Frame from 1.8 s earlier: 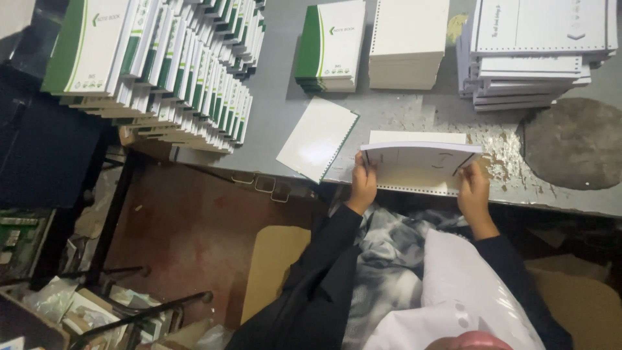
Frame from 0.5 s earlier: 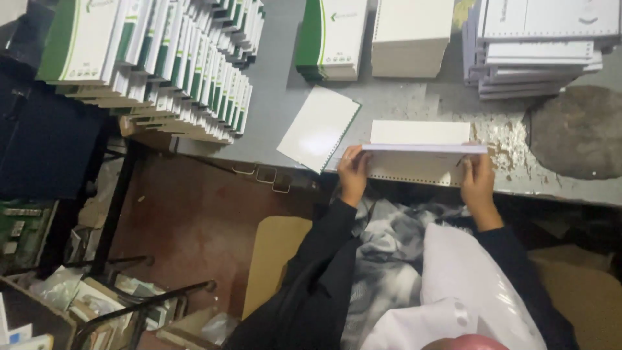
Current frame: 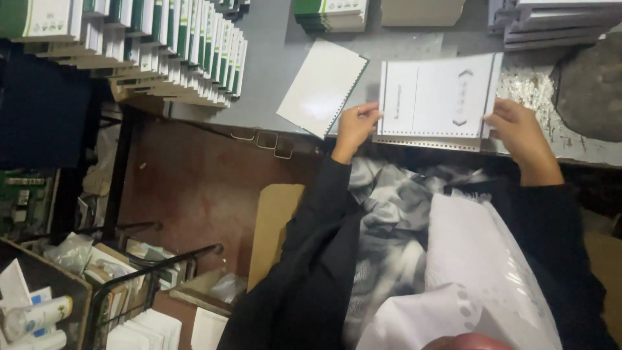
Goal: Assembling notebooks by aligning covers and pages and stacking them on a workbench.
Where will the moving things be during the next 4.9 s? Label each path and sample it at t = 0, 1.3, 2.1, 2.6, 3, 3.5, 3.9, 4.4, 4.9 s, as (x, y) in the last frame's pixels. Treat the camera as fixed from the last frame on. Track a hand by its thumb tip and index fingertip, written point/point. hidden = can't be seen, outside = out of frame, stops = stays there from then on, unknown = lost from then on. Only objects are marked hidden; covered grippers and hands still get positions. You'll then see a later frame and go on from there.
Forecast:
right hand: (486, 115)/(491, 102) (477, 126)/(488, 112) (485, 119)/(489, 112) (481, 129)/(489, 111) (481, 135)/(488, 111) (487, 124)/(489, 115) (492, 125)/(488, 117) (492, 127)/(492, 115) (492, 131)/(493, 118)

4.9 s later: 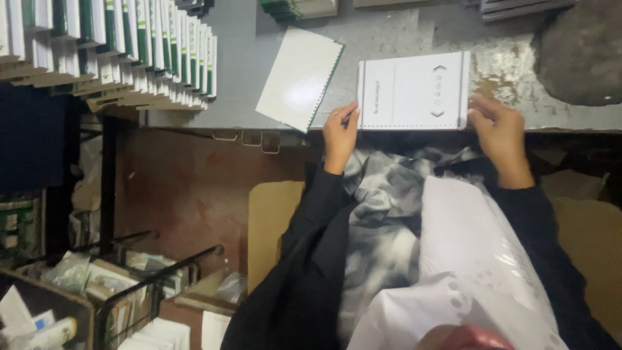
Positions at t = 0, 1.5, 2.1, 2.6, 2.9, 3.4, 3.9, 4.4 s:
left hand: (355, 112)/(356, 104) (368, 137)/(356, 119) stops
right hand: (472, 112)/(472, 99) (450, 139)/(468, 113) (446, 140)/(468, 111) (453, 138)/(469, 112) stops

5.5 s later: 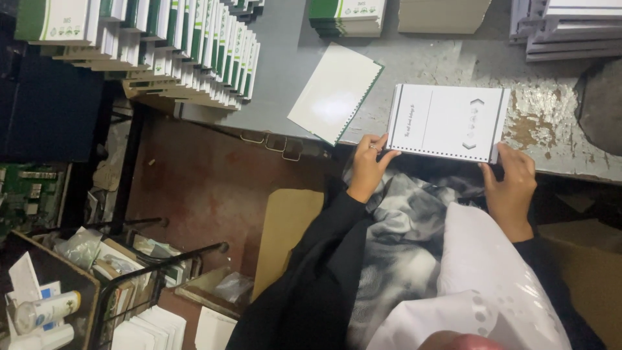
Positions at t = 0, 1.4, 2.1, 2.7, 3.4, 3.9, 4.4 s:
printed punched page block: (447, 122) (443, 121) (482, 110) hidden hidden hidden hidden
green and white front cover: (335, 93) (330, 101) (412, 122) (449, 112) (448, 118) (448, 118) (444, 120)
left hand: (397, 154)/(388, 135) (327, 147)/(317, 123) (403, 160)/(391, 140) (389, 129)/(384, 115) (392, 137)/(389, 125) (392, 136)/(388, 126) (389, 139)/(383, 125)
right hand: (484, 165)/(497, 147) (479, 162)/(500, 142) (447, 169)/(457, 152) (487, 134)/(504, 116) (483, 139)/(503, 121) stops

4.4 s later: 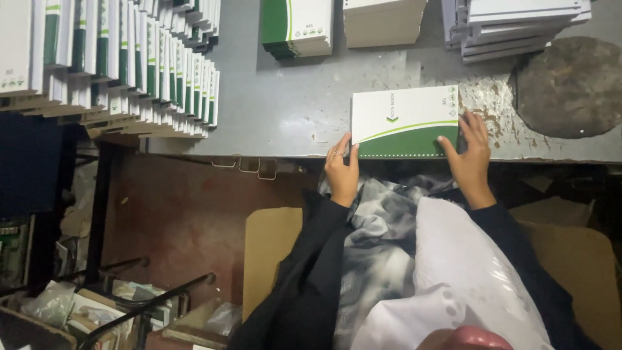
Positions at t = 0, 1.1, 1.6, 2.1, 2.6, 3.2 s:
green and white front cover: (405, 122) (404, 139) (406, 139) (405, 155) (424, 129) (425, 128)
left hand: (357, 146)/(349, 134) (353, 168)/(343, 151) (365, 161)/(369, 154) (362, 166)/(359, 157) (369, 135)/(370, 121) (367, 138)/(366, 123)
right hand: (441, 138)/(458, 121) (453, 161)/(461, 143) (460, 161)/(453, 163) (452, 171)/(453, 160) (469, 134)/(468, 141) (468, 138)/(467, 139)

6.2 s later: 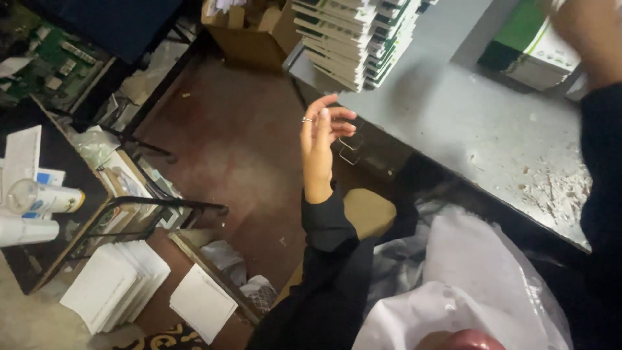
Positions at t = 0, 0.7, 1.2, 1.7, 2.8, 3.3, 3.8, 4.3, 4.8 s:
green and white front cover: hidden (515, 86) (478, 100) (483, 111) (483, 114) (477, 123) (464, 124) (467, 123) (473, 124)
plain white punched back cover: hidden outside outside outside outside outside outside (602, 194) (593, 193)
left hand: (322, 111)/(334, 99) (479, 142)/(471, 102) (446, 125)/(427, 150) (451, 131)/(453, 125) (463, 138)/(462, 137) (471, 158)/(459, 141) (456, 153)/(446, 138) (449, 151)/(435, 143) (452, 154)/(436, 159)

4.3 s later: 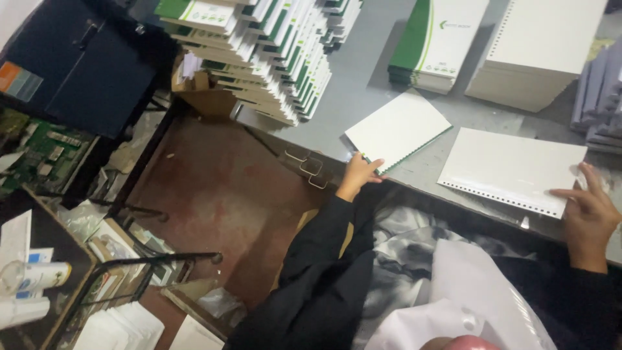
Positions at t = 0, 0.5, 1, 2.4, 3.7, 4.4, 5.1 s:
plain white punched back cover: (512, 171) (507, 171) (507, 169) (501, 186) (492, 190) stops
left hand: (383, 160)/(373, 155) (384, 162)/(373, 169) (379, 159)/(373, 176) (466, 213)/(470, 191) (464, 236)/(470, 191) stops
right hand: (575, 195)/(556, 186) (574, 194)/(561, 186) (552, 186)/(561, 180) (491, 166)/(496, 152) (490, 157)/(489, 161) (485, 157)/(487, 161) (485, 156)/(485, 162)

